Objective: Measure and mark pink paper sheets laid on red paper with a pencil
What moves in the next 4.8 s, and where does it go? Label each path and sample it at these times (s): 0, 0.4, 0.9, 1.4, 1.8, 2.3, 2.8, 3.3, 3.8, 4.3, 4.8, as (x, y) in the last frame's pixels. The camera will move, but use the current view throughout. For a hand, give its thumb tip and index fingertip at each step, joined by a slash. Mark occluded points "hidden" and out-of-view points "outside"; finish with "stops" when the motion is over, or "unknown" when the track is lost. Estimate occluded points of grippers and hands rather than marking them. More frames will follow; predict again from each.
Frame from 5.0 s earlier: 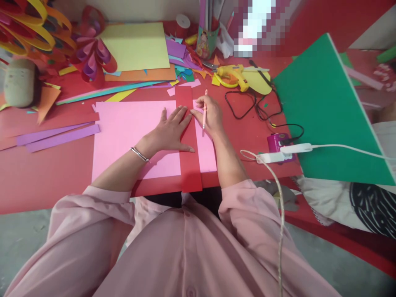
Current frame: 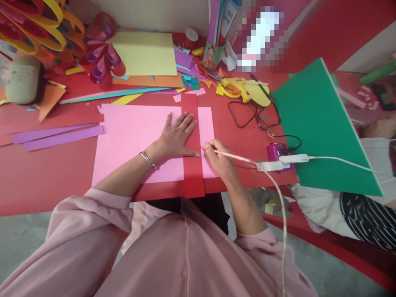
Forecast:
pink pencil: (226, 154) (232, 187) (234, 201) (229, 184) (219, 134) (216, 117) (211, 120) (210, 120) (203, 140) stops
red paper strip: (192, 145) (192, 143) (192, 143) (192, 144) (192, 146) (191, 150) (191, 149) (190, 148) (180, 152) stops
left hand: (201, 155)/(197, 121) (203, 155)/(197, 121) (202, 155)/(196, 121) (202, 155)/(197, 121) (199, 157)/(197, 122) (199, 155)/(196, 122) (199, 158)/(197, 121) (198, 158)/(193, 122) (190, 157)/(187, 123) stops
right hand: (206, 143)/(207, 151) (209, 171)/(209, 178) (209, 181)/(208, 186) (207, 167)/(207, 173) (202, 125)/(203, 132) (203, 101)/(201, 106) (203, 103)/(197, 110) (203, 104)/(197, 111) (197, 127)/(194, 128) stops

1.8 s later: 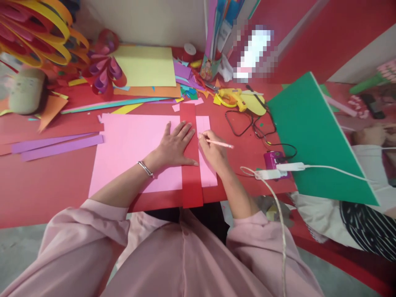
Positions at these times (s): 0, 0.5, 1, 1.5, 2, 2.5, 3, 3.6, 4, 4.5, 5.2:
pink pencil: (217, 143) (214, 126) (208, 129) (208, 129) (201, 148) (202, 148) (201, 147) (202, 147) (202, 148) (202, 145) (203, 145)
red paper strip: (190, 154) (190, 158) (189, 157) (188, 156) (179, 160) (177, 158) (178, 158) (176, 158) (177, 159) (179, 154) (181, 153)
left hand: (198, 165)/(195, 130) (198, 163)/(194, 130) (197, 166)/(195, 129) (196, 166)/(192, 130) (188, 165)/(186, 132) (186, 166)/(184, 132) (187, 165)/(185, 132) (179, 173)/(184, 135) (181, 172)/(185, 134) (184, 171)/(186, 134) (185, 170)/(187, 134)
right hand: (200, 134)/(201, 141) (201, 111)/(198, 115) (200, 113)/(195, 119) (200, 114)/(195, 120) (195, 136)/(192, 136) (196, 135)/(192, 136) (196, 135)/(192, 136) (196, 135)/(193, 136) (196, 135)/(192, 136) (194, 134)/(191, 133) (194, 134)/(191, 132)

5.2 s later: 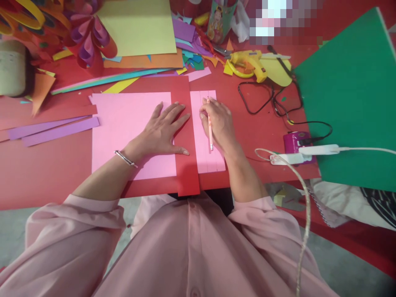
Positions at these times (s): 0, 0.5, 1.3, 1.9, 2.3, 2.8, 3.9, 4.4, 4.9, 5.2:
pink pencil: (210, 126) (209, 127) (209, 128) (209, 129) (209, 126) (209, 125) (209, 128) (226, 109) (215, 98) (213, 100)
right hand: (199, 114)/(196, 111) (202, 114)/(198, 114) (202, 115)/(198, 116) (202, 114)/(197, 115) (200, 113)/(196, 112) (199, 113)/(195, 110) (200, 113)/(197, 113) (204, 89)/(200, 90) (195, 87)/(196, 94) (194, 87)/(195, 94)

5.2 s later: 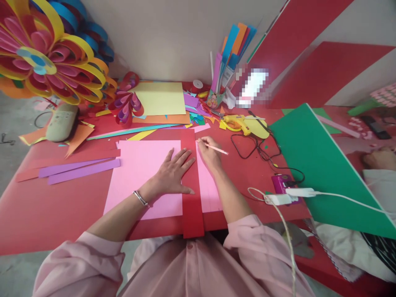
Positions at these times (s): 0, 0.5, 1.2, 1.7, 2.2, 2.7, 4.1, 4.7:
pink pencil: (213, 148) (213, 148) (213, 148) (217, 163) (227, 213) (232, 245) (205, 180) (211, 181)
right hand: (199, 138)/(199, 142) (199, 139)/(199, 142) (198, 140)/(199, 144) (200, 153)/(201, 157) (206, 196)/(205, 200) (209, 220)/(208, 225) (200, 171)/(199, 169) (202, 171)/(204, 170)

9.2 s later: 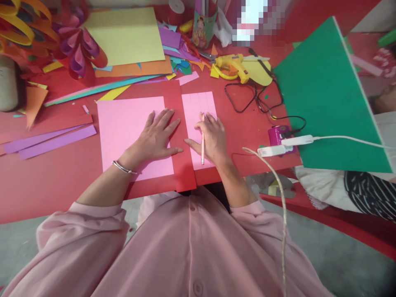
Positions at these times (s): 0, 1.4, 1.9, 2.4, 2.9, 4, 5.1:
pink pencil: (203, 139) (203, 141) (202, 142) (203, 142) (203, 141) (210, 143) (204, 99)
right hand: (186, 139)/(194, 132) (188, 137)/(194, 131) (189, 138)/(194, 131) (189, 138)/(194, 131) (188, 138)/(194, 132) (197, 126)/(195, 120) (186, 90)/(186, 98)

